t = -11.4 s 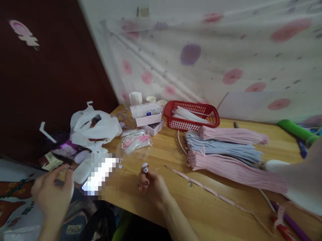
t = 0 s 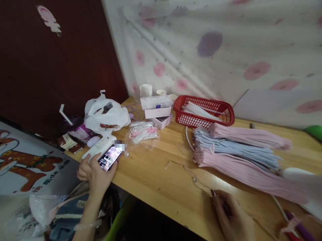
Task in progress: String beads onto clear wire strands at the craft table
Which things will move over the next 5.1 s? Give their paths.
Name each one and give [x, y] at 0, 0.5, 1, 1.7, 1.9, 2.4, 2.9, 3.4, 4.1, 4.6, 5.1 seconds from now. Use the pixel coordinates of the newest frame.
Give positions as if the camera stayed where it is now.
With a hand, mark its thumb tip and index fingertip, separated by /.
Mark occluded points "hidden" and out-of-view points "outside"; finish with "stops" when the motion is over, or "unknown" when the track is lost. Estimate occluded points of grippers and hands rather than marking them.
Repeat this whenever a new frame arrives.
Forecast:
smartphone with lit screen: hidden hidden [108, 161] [115, 160] [116, 160] [116, 160] [115, 158] [115, 158] [110, 160] stops

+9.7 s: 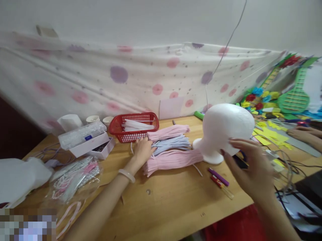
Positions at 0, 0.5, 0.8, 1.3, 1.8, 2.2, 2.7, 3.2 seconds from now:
light blue pipe cleaner: hidden hidden hidden [132, 149] [78, 198] [123, 189] [163, 158] [173, 158]
left hand: [155, 146]/[153, 146] [156, 144]/[153, 146] [152, 145]/[148, 146] [114, 158]/[109, 161] [1, 240]/[12, 221] [73, 201]/[73, 183] [130, 177]/[126, 162] [127, 174]/[127, 176]

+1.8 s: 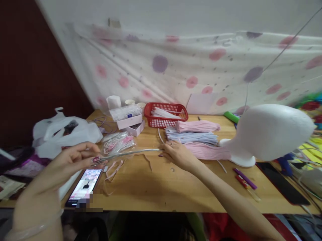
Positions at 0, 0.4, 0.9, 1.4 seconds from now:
light blue pipe cleaner: [132, 153] [166, 156] [193, 145] [202, 148]
left hand: [101, 159]/[100, 153] [139, 150]/[134, 141] [160, 154]/[157, 142] [157, 151]/[156, 153]
right hand: [162, 154]/[162, 150] [194, 173]/[194, 182] [206, 170]/[200, 178] [207, 170]/[198, 173]

